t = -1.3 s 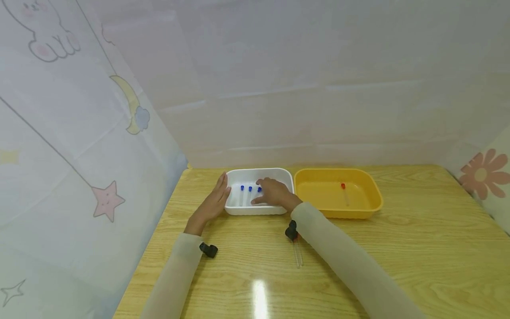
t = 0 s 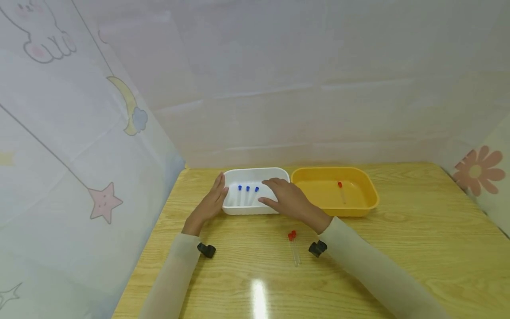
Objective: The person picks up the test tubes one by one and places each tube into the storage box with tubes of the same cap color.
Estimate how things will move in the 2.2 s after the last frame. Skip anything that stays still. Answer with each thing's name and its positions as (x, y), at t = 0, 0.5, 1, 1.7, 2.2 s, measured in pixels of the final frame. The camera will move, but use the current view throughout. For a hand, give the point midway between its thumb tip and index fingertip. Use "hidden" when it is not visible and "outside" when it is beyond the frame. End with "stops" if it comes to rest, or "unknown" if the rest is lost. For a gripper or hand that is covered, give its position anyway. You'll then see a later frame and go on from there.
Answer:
right hand: (266, 192) (273, 196) (283, 200) (301, 202) (313, 200)

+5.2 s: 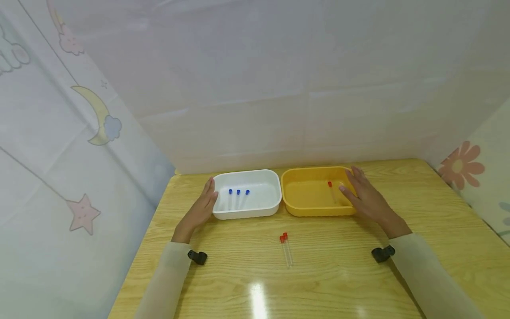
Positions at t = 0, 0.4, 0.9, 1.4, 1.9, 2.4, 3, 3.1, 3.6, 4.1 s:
left hand: (219, 186) (219, 186) (219, 186) (219, 186) (217, 184) (221, 181) (240, 185) (243, 187) (257, 199) (270, 215)

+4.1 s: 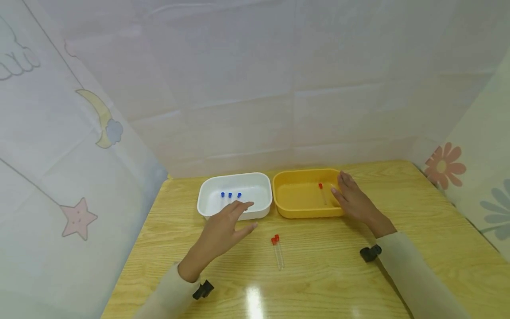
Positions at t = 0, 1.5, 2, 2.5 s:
left hand: (261, 216) (280, 256) stops

